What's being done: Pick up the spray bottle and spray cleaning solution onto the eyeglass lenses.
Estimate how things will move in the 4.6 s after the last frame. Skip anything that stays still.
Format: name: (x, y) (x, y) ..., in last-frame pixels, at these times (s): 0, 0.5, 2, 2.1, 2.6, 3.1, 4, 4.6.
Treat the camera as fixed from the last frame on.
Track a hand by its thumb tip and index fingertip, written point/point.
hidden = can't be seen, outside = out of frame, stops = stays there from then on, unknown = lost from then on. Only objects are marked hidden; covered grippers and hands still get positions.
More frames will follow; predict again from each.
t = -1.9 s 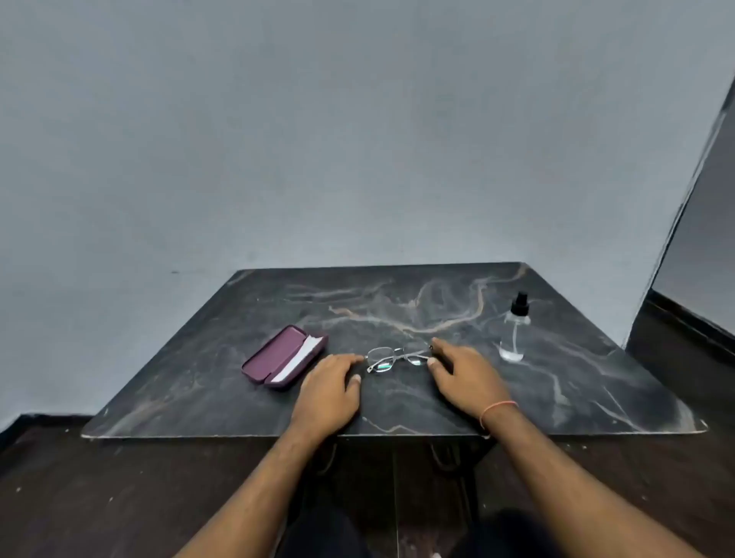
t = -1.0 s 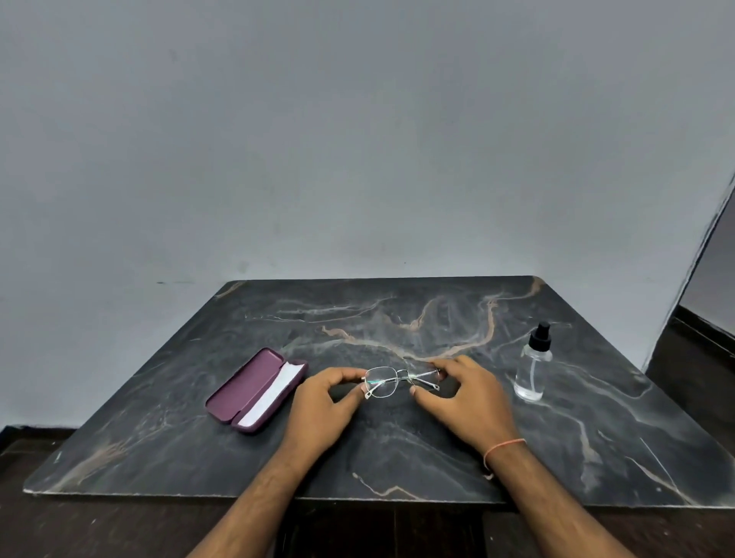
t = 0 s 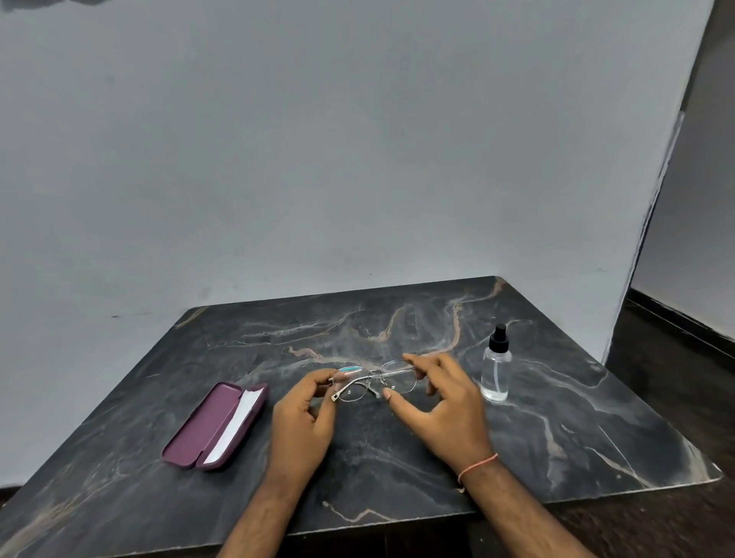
metal-framed eyeglasses: (376, 382) (373, 379) (379, 416) (379, 416) (375, 421) (380, 416) (363, 371) (354, 366)
clear spray bottle with black nozzle: (496, 366) (496, 366) (496, 366) (496, 366) (496, 366) (495, 366) (414, 380) (378, 399)
left hand: (335, 388)/(345, 374) (329, 383)/(343, 368) (335, 427)/(347, 416) (336, 428)/(348, 415) (336, 431)/(346, 417) (339, 425)/(345, 425) (325, 379)/(333, 382) (319, 368)/(328, 362)
right hand: (388, 393)/(404, 357) (389, 391)/(404, 353) (409, 417)/(406, 396) (409, 417)/(406, 394) (465, 376)/(500, 341) (481, 370)/(522, 325) (400, 380)/(414, 332) (367, 408)/(362, 351)

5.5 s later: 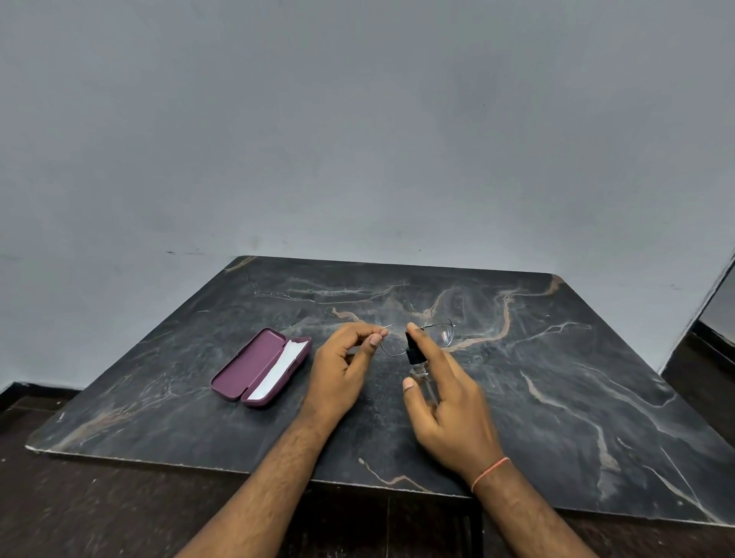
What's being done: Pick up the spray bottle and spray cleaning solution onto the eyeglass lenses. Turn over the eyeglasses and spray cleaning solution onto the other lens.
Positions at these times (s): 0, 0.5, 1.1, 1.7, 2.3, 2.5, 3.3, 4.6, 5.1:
metal-framed eyeglasses: (423, 338) (426, 338) (415, 338) (415, 339) (415, 340) (416, 340) (422, 341) (399, 375) (416, 379)
clear spray bottle with black nozzle: (421, 375) (421, 377) (461, 363) (483, 367) (510, 358) (531, 358) (547, 370) (589, 373) (589, 373)
left hand: (375, 334)/(384, 329) (378, 337)/(387, 330) (376, 336)/(385, 331) (375, 336)/(384, 329) (374, 336)/(383, 329) (376, 337)/(385, 329) (376, 341)/(387, 333) (357, 327)/(375, 313) (392, 386)/(395, 377)
right hand: (409, 383)/(413, 324) (407, 385)/(408, 325) (447, 365)/(462, 312) (467, 366)/(473, 318) (489, 350)/(520, 309) (500, 348)/(535, 314) (515, 376)/(518, 371) (452, 313)/(442, 321) (475, 316)/(472, 326)

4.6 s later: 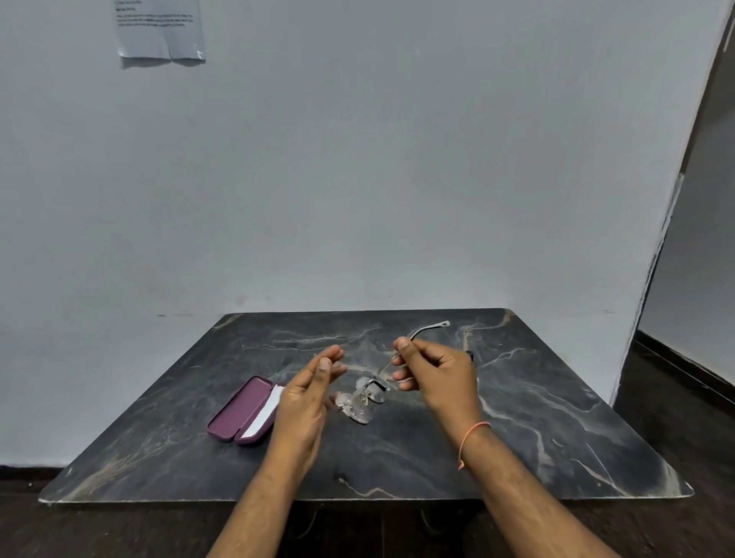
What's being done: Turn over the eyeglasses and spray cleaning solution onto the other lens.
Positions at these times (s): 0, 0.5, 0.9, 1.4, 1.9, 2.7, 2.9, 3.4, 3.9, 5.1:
metal-framed eyeglasses: (364, 397) (379, 400) (382, 395) (379, 402) (370, 392) (366, 383) (365, 387) (372, 379) stops
clear spray bottle with black nozzle: (471, 359) (471, 359) (471, 359) (471, 359) (471, 359) (380, 387) (365, 392) (363, 400) (368, 399) (375, 422)
left hand: (329, 360)/(343, 349) (359, 407)/(362, 400) (349, 398)/(351, 390) (344, 396)/(343, 389) (334, 392)/(334, 386) (337, 390)/(334, 385) stops
right hand: (402, 344)/(395, 351) (420, 345)/(420, 354) (432, 355)/(429, 367) (428, 384)/(438, 375) (445, 388)/(485, 348) (394, 409)/(387, 358) (369, 413)/(365, 364) (363, 413)/(359, 370) (367, 409)/(362, 369) (367, 400)/(356, 376)

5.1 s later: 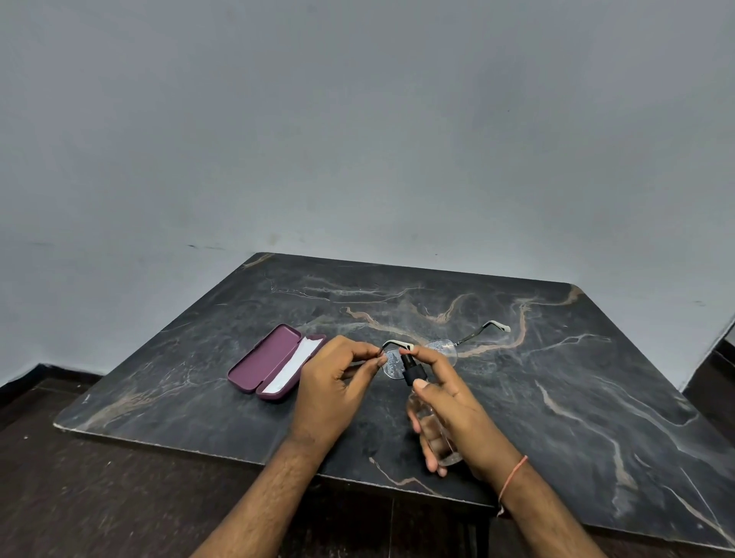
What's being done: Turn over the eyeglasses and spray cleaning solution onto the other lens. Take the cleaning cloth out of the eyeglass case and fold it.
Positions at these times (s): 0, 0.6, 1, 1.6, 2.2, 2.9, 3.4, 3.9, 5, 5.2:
metal-framed eyeglasses: (416, 353) (416, 357) (418, 356) (419, 363) (418, 379) (428, 374) stops
clear spray bottle with black nozzle: (430, 414) (437, 405) (500, 407) (568, 383) stops
white cleaning cloth: (292, 365) (292, 365) (292, 365) (292, 365) (292, 365) (292, 365) (292, 365) (292, 365) (294, 382) (290, 382)
left hand: (380, 358)/(376, 353) (380, 358)/(376, 353) (380, 359)/(376, 354) (381, 363)/(378, 356) (385, 372)/(386, 365) (385, 385)/(390, 379) (376, 386)/(382, 366) (275, 372)/(267, 358) (304, 393)/(286, 359) (303, 391)/(286, 359)
right hand: (413, 377)/(403, 346) (426, 373)/(423, 334) (489, 392)/(482, 362) (549, 376)/(615, 347) (490, 362)/(474, 392) (485, 401)/(482, 419) (481, 404)/(479, 411) (500, 397)/(498, 389) (305, 384)/(320, 367) (307, 372)/(316, 370)

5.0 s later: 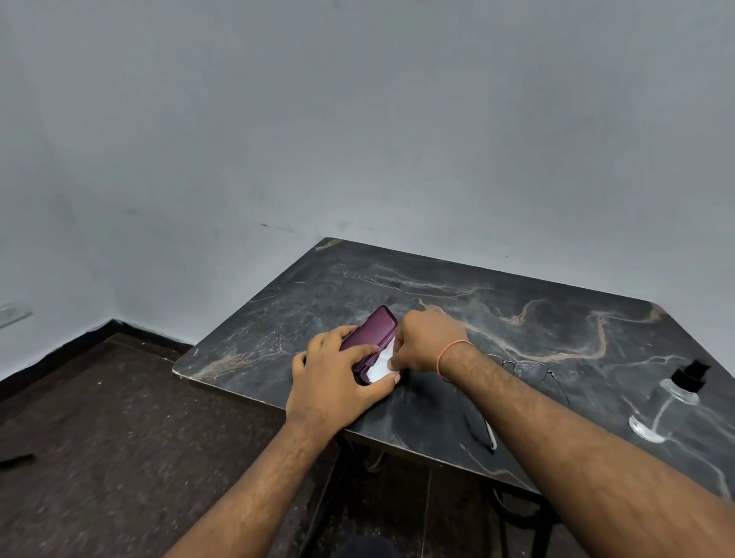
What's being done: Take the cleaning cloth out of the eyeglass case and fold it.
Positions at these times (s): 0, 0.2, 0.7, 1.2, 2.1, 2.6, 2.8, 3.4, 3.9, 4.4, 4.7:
white cleaning cloth: (381, 364) (380, 362) (455, 341) (567, 388) (532, 391) (533, 378) (533, 373) (545, 391) (540, 412) (534, 416) (532, 417)
left hand: (400, 374)/(377, 341) (400, 372)/(377, 341) (399, 360)/(377, 339) (435, 346)/(428, 349) (533, 397)/(526, 397) (525, 401)/(531, 393) (529, 399)/(530, 387) (522, 401)/(532, 399) (522, 408)/(524, 396) (528, 406)/(519, 394) (527, 399)/(516, 393)
right hand: (390, 366)/(402, 352) (394, 356)/(401, 355) (474, 330)/(476, 337) (574, 368)/(574, 365) (543, 398)/(542, 387) (539, 404)/(551, 375) (542, 403)/(546, 381) (535, 409)/(551, 364) (531, 410)/(530, 387) (533, 409)/(524, 388) (528, 416)/(527, 377)

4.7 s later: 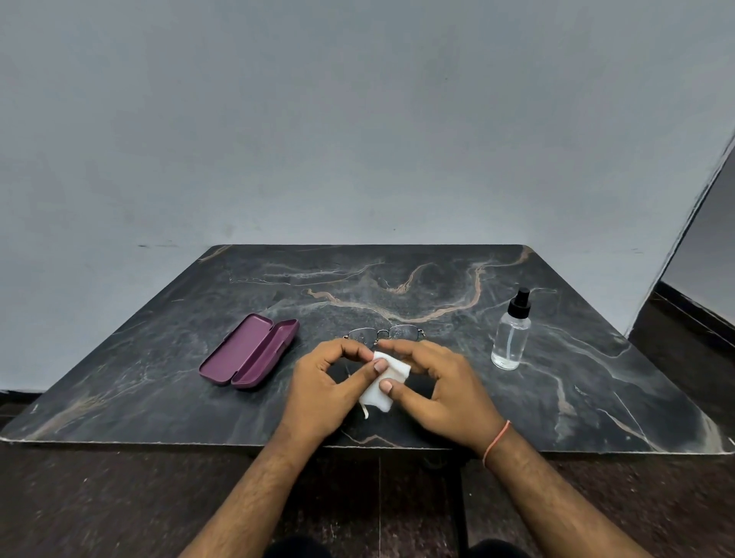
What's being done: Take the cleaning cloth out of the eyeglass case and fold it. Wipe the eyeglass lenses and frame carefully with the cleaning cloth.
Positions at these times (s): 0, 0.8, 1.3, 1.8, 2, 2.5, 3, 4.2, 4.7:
metal-framed eyeglasses: (384, 336) (384, 336) (384, 336) (384, 336) (378, 339) (368, 352) (370, 339) (376, 352) (373, 352)
white cleaning cloth: (385, 379) (383, 372) (409, 345) (417, 337) (417, 335) (380, 334) (367, 347) (368, 349) (364, 353)
left hand: (382, 363)/(373, 360) (373, 355)/(372, 352) (317, 326)/(333, 326) (351, 361)/(353, 344) (353, 360)/(354, 350) (354, 365)/(355, 356) (337, 367)/(348, 362) (346, 366)/(351, 356) (346, 365)/(349, 355)
right hand: (385, 379)/(381, 342) (388, 375)/(391, 366) (416, 342)/(416, 329) (421, 334)/(425, 321) (424, 334)/(424, 318) (385, 338)/(385, 334) (375, 361)/(376, 359) (367, 357)/(372, 359) (366, 366)/(365, 365)

